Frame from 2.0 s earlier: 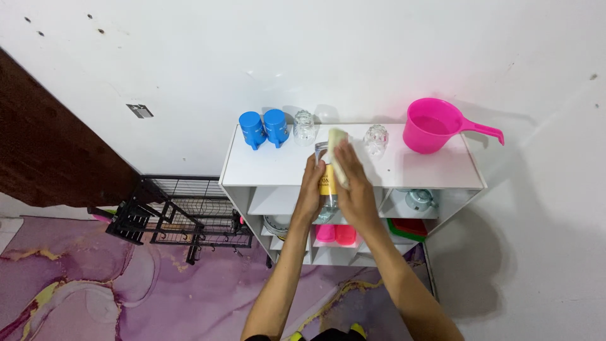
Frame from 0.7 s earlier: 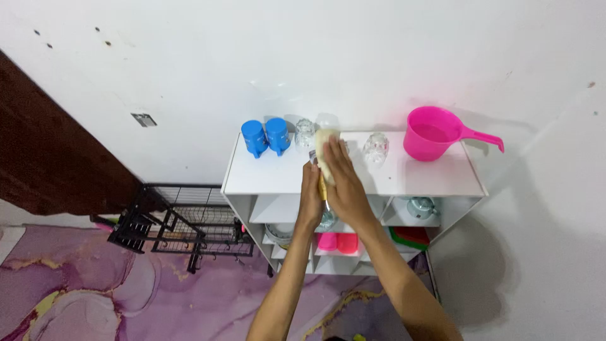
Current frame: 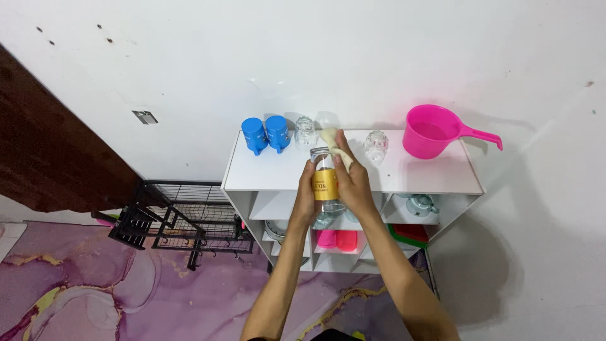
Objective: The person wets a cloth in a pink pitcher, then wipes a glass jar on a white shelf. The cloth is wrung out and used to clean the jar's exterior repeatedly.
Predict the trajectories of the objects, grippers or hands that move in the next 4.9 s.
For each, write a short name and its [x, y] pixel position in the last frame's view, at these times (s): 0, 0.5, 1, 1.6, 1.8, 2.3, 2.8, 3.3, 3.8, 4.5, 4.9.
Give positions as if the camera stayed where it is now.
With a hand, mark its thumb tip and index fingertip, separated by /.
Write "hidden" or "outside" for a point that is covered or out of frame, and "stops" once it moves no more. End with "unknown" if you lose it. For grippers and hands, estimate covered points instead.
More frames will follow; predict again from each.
clear glass jar with yellow label: [326, 181] [316, 154] [318, 156] [329, 184] [319, 179] [334, 187] [317, 173] [331, 185] [317, 173] [321, 174] [321, 176]
pale yellow cloth: [334, 147] [318, 179] [323, 177] [338, 154] [334, 183] [344, 152] [329, 196] [347, 143] [336, 204] [347, 191] [339, 207]
left hand: [307, 163]/[320, 157] [306, 161]/[313, 153] [307, 161]/[315, 155] [312, 165]/[321, 158] [304, 163]/[313, 156] [318, 168]/[328, 161] [304, 164]/[302, 155] [317, 170]/[323, 163] [300, 164]/[298, 157] [318, 171]/[298, 162] [318, 175]/[304, 157]
right hand: [335, 162]/[337, 135] [325, 204]/[315, 175] [333, 202]/[319, 176] [339, 166]/[341, 141] [333, 199]/[336, 169] [347, 165]/[345, 146] [337, 218]/[329, 191] [345, 159]/[348, 133] [352, 221]/[339, 208] [335, 208]/[343, 184] [347, 203]/[334, 196]

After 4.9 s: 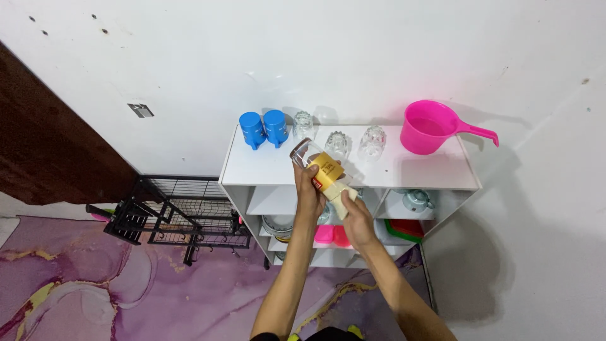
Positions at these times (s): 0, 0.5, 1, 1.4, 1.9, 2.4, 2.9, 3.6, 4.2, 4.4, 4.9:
clear glass jar with yellow label: [323, 168] [330, 173] [331, 173] [333, 174] [328, 168] [325, 165] [326, 162] [328, 163] [321, 158] [302, 147] [315, 162]
pale yellow cloth: [340, 199] [340, 199] [345, 200] [342, 198] [329, 193] [326, 187] [327, 185] [331, 189] [340, 164] [320, 178] [335, 166]
left hand: [320, 167]/[306, 148] [317, 164]/[316, 156] [313, 165]/[317, 152] [319, 165]/[312, 155] [316, 157]/[315, 148] [313, 151]/[316, 149] [317, 149]/[316, 145] [318, 148]/[322, 144] [311, 148]/[309, 140] [303, 148]/[297, 144] [310, 152]/[299, 147]
right hand: [347, 195]/[335, 188] [341, 203]/[336, 190] [346, 190]/[341, 183] [332, 202]/[329, 185] [331, 190]/[323, 184] [327, 190]/[319, 178] [325, 188]/[317, 168] [333, 181]/[328, 169] [341, 176]/[342, 151] [321, 206]/[311, 177] [332, 184]/[333, 158]

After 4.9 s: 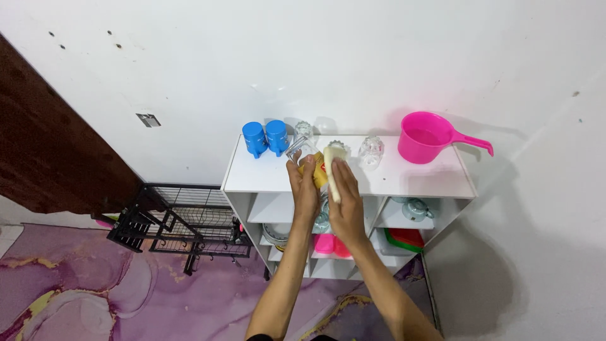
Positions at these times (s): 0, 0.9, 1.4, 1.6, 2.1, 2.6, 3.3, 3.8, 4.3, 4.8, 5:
clear glass jar with yellow label: [313, 166] [305, 151] [332, 175] [322, 181] [327, 186] [329, 187] [308, 174] [325, 185] [315, 167] [316, 182] [320, 183]
pale yellow cloth: [332, 170] [311, 176] [332, 136] [318, 158] [321, 165] [349, 166] [318, 204] [328, 154] [323, 188] [332, 168] [333, 177]
left hand: [309, 156]/[299, 151] [294, 154]/[305, 151] [347, 185]/[330, 152] [336, 186]/[319, 152] [340, 197]/[330, 167] [322, 173]/[326, 166] [283, 164]/[303, 158] [318, 173]/[319, 164] [306, 166]/[312, 162] [298, 171]/[308, 163] [315, 173]/[311, 165]
right hand: [330, 187]/[331, 162] [332, 201]/[306, 180] [341, 145]/[332, 138] [328, 171]/[314, 159] [332, 178]/[319, 164] [359, 162]/[357, 145] [336, 230]/[316, 208] [333, 162]/[329, 142] [324, 214]/[318, 189] [332, 181]/[329, 161] [334, 192]/[331, 168]

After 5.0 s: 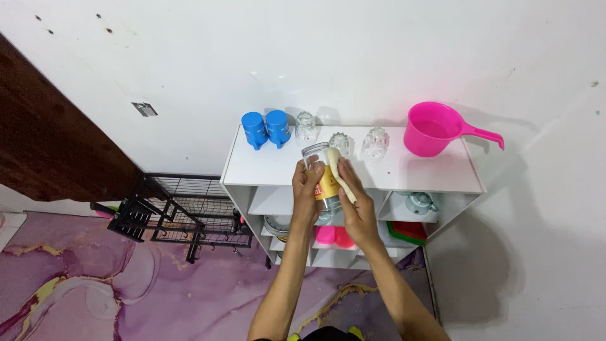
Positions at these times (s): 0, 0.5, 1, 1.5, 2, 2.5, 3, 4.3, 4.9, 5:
clear glass jar with yellow label: [324, 178] [311, 160] [318, 167] [324, 172] [314, 171] [322, 168] [311, 155] [340, 161] [336, 153] [327, 156]
pale yellow cloth: [338, 172] [324, 189] [340, 174] [345, 143] [322, 147] [367, 155] [326, 152] [386, 174] [379, 180] [372, 179]
left hand: [318, 168]/[315, 159] [299, 159]/[302, 156] [314, 165]/[307, 154] [320, 175]/[316, 159] [311, 168]/[305, 151] [313, 161]/[309, 149] [304, 150]/[314, 143] [321, 148]/[339, 135] [319, 147]/[323, 137] [307, 149]/[313, 135]
right hand: [338, 188]/[336, 164] [332, 213]/[317, 192] [341, 185]/[337, 166] [350, 141]/[344, 127] [326, 177]/[317, 154] [381, 151]/[377, 141] [330, 182]/[320, 165] [403, 174]/[397, 167] [387, 180]/[377, 165] [386, 181]/[378, 171]

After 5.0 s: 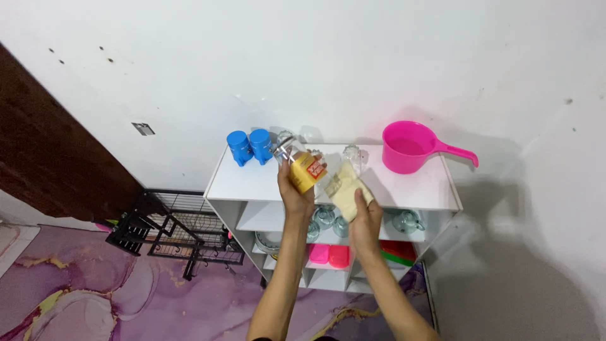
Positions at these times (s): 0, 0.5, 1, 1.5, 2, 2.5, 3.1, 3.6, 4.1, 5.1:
clear glass jar with yellow label: [303, 168] [293, 170] [288, 175] [281, 183] [274, 181] [291, 190] [282, 175] [291, 186] [272, 172] [280, 178]
pale yellow cloth: [347, 190] [318, 184] [307, 207] [343, 182] [283, 194] [308, 199] [297, 190] [299, 173] [285, 183] [298, 189]
left hand: [283, 161]/[291, 148] [283, 170]/[274, 158] [281, 166]/[273, 155] [265, 171]/[273, 165] [266, 177]/[272, 177] [272, 173]/[285, 169] [269, 171]/[282, 169] [275, 173]/[283, 173] [266, 175]/[272, 176] [256, 171]/[282, 166]
right hand: [359, 192]/[353, 183] [309, 210]/[318, 184] [309, 207]/[302, 193] [348, 190]/[349, 177] [291, 218]/[277, 194] [309, 214]/[306, 191] [303, 218]/[291, 191] [306, 186]/[302, 165] [293, 209]/[285, 182] [304, 213]/[293, 195]

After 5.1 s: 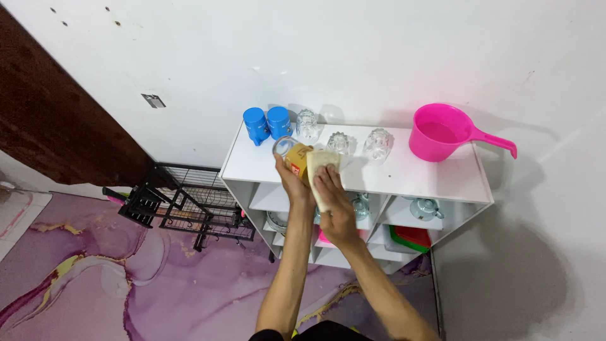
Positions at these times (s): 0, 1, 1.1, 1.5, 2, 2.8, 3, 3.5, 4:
clear glass jar with yellow label: [298, 159] [306, 173] [304, 173] [308, 183] [299, 172] [306, 176] stops
pale yellow cloth: [321, 173] [324, 203] [330, 206] [304, 146] [314, 180] [318, 173] [323, 180] [310, 154] [345, 192]
left hand: [274, 151]/[301, 146] [276, 163]/[298, 151] [278, 165]/[296, 153] [289, 167]/[296, 156] [281, 159]/[291, 154] [288, 161]/[300, 159] [293, 161]/[305, 160] [299, 160]/[311, 161] [286, 161]/[299, 158]
right hand: [325, 199]/[315, 179] [336, 197]/[327, 188] [346, 200]/[340, 192] [315, 175]/[306, 146] [325, 200]/[311, 181] [328, 200]/[314, 175] [329, 205]/[320, 180] [309, 181]/[300, 157] [355, 196]/[349, 180]

